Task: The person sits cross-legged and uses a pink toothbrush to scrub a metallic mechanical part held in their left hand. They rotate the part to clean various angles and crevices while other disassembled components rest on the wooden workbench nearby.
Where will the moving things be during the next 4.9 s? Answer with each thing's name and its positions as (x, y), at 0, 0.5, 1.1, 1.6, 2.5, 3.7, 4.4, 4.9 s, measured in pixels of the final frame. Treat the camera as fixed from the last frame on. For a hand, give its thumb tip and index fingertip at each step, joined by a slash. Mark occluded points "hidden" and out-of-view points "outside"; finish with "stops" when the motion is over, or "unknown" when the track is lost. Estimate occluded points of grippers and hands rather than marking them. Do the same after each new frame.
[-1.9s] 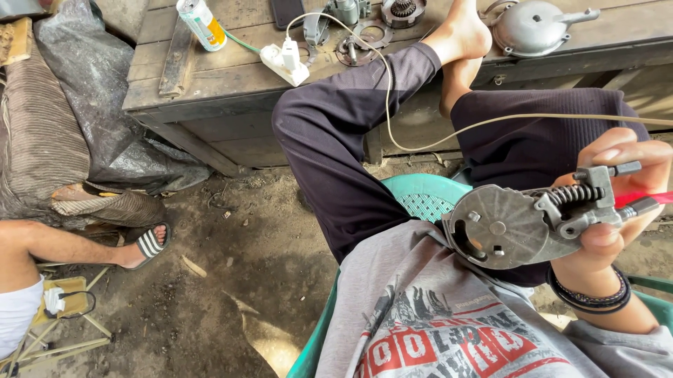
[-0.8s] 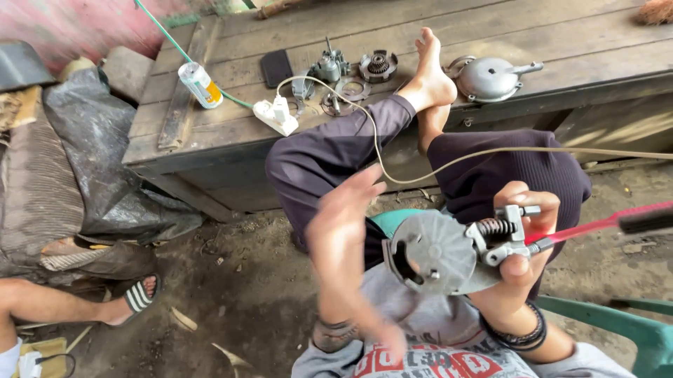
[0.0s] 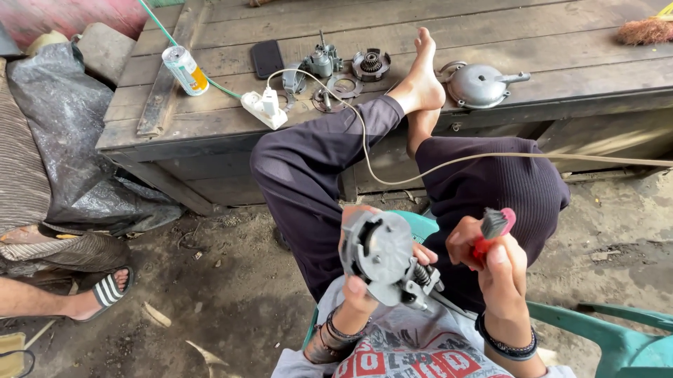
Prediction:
gray metal assembly with spring: (387, 258) (394, 267) (391, 276) (389, 278) (386, 282) (381, 284) (381, 293) (386, 283)
pink toothbrush: (491, 235) (454, 239) (446, 261) (433, 285) (447, 264) (444, 290) (451, 284) (444, 296)
left hand: (361, 283)/(389, 229) (382, 305)/(382, 227) (379, 306)/(390, 242) (368, 304)/(391, 244) (368, 310)/(390, 246) (360, 311)/(387, 248) (361, 320)/(386, 254) (365, 306)/(390, 243)
right hand: (492, 244)/(456, 246) (460, 252)/(454, 238) (445, 268)/(447, 263) (442, 280)/(441, 275) (448, 275)/(445, 267) (443, 294)/(443, 284) (449, 289)/(450, 277) (446, 292)/(447, 284)

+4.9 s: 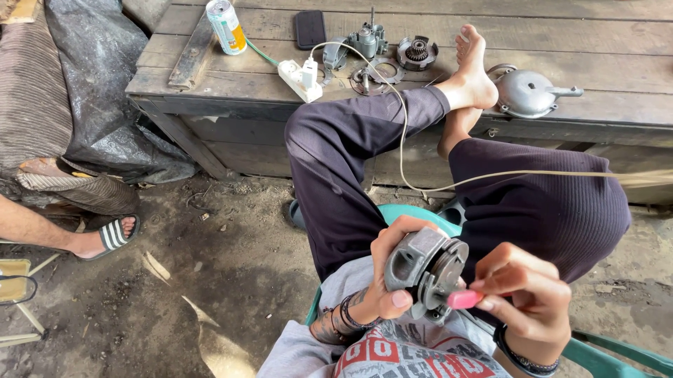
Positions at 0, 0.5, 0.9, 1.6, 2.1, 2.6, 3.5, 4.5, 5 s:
pink toothbrush: (476, 298) (485, 274) (465, 312) (479, 288) (467, 306) (486, 280) (476, 291) (485, 277) (469, 295)
left hand: (406, 293)/(433, 235) (405, 289)/(431, 234) (413, 293)/(438, 241) (407, 287)/(427, 239) (407, 284)/(431, 239) (400, 280)/(429, 239) (400, 274)/(435, 241) stops
right hand: (481, 294)/(481, 287) (481, 282)/(486, 277) (477, 304)/(474, 298) (483, 291)/(478, 286) (477, 299)/(472, 295) (484, 290)/(481, 286) (481, 294)/(475, 289) (484, 288)/(479, 281) (474, 298)/(465, 289)

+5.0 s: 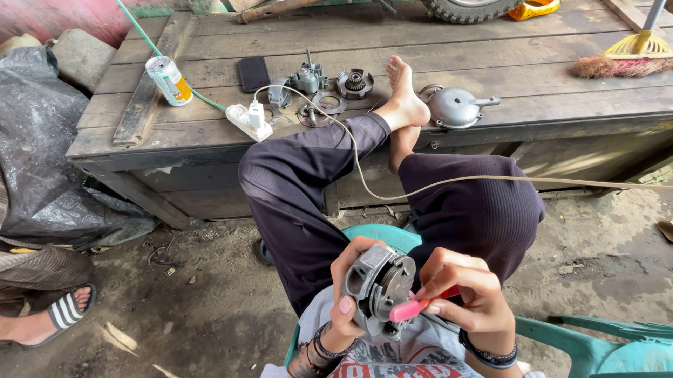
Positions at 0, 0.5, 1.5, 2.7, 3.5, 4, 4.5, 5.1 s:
gray metal assembly with spring: (381, 288) (382, 282) (382, 284) (377, 287) (376, 288) (366, 277) (374, 286) (377, 290)
pink toothbrush: (423, 305) (420, 309) (437, 297) (436, 290) (433, 287) (492, 266) (425, 299) (438, 304)
left hand: (352, 296)/(386, 257) (355, 291)/(388, 252) (354, 293)/(389, 252) (344, 296)/(380, 256) (342, 295)/(381, 257) (327, 285)/(365, 241) (340, 297)/(376, 252) (337, 318)/(379, 251)
right hand: (427, 306)/(420, 299) (424, 309)/(424, 303) (438, 296)/(442, 290) (436, 295)/(435, 290) (434, 292)/(434, 284) (477, 268)/(468, 252) (451, 296)/(429, 283) (464, 302)/(450, 288)

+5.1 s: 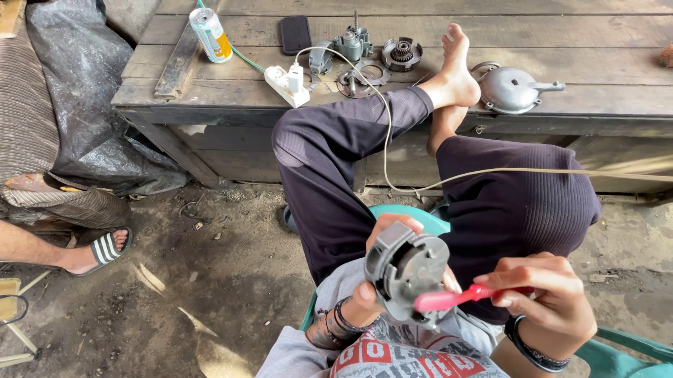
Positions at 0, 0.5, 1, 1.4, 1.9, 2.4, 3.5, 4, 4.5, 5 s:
pink toothbrush: (470, 294) (471, 284) (476, 294) (484, 281) (467, 277) (471, 300) (492, 282) (485, 279) (477, 284) (474, 291)
left hand: (366, 293)/(415, 232) (396, 311)/(415, 211) (393, 308)/(423, 248) (388, 307)/(418, 247) (384, 301)/(407, 242) (397, 308)/(420, 253) (399, 316)/(424, 255) (399, 305)/(419, 251) (400, 312)/(424, 257) (399, 312)/(421, 254)
right hand: (499, 297)/(485, 281) (497, 290)/(490, 277) (506, 298)/(500, 285) (507, 293)/(501, 275) (490, 288)/(476, 273) (501, 301)/(483, 286) (510, 286)/(509, 268) (506, 289)/(501, 275) stops

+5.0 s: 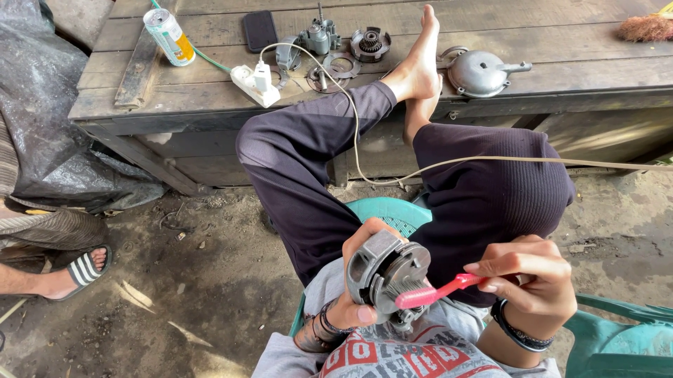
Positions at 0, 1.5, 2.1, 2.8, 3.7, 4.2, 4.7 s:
gray metal assembly with spring: (389, 277) (384, 274) (385, 266) (384, 250) (371, 221) (389, 267) (387, 271)
pink toothbrush: (454, 285) (458, 265) (450, 288) (456, 278) (458, 254) (447, 271) (472, 263)
left hand: (377, 318)/(397, 254) (364, 231)/(376, 200) (377, 290)/(388, 234) (381, 292)/(377, 219) (372, 267)/(376, 197) (352, 271)/(395, 228) (352, 276)/(393, 236)
right hand: (482, 282)/(475, 267) (478, 279)/(474, 265) (477, 281)/(473, 270) (482, 281)/(475, 263) (487, 256)/(490, 248) (472, 268)/(467, 260) (487, 268)/(484, 256)

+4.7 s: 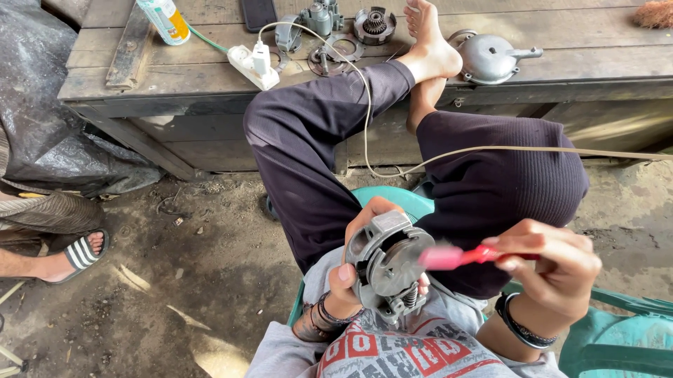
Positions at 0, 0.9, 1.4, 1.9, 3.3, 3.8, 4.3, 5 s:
pink toothbrush: (477, 255) (460, 272) (452, 281) (451, 281) (463, 261) (465, 256) (462, 262) (454, 274)
left hand: (354, 268)/(397, 227) (339, 265)/(376, 207) (342, 261)/(384, 212) (347, 261)/(393, 214) (350, 262)/(394, 221) (349, 259)/(391, 220) (351, 260)/(392, 220) (349, 256)/(393, 213)
right hand: (493, 261)/(490, 248) (485, 271)/(486, 263) (482, 276)/(478, 262) (481, 273)/(476, 260) (486, 270)/(486, 254) (483, 267)/(484, 251) (486, 268)/(487, 254) (483, 270)/(480, 256)

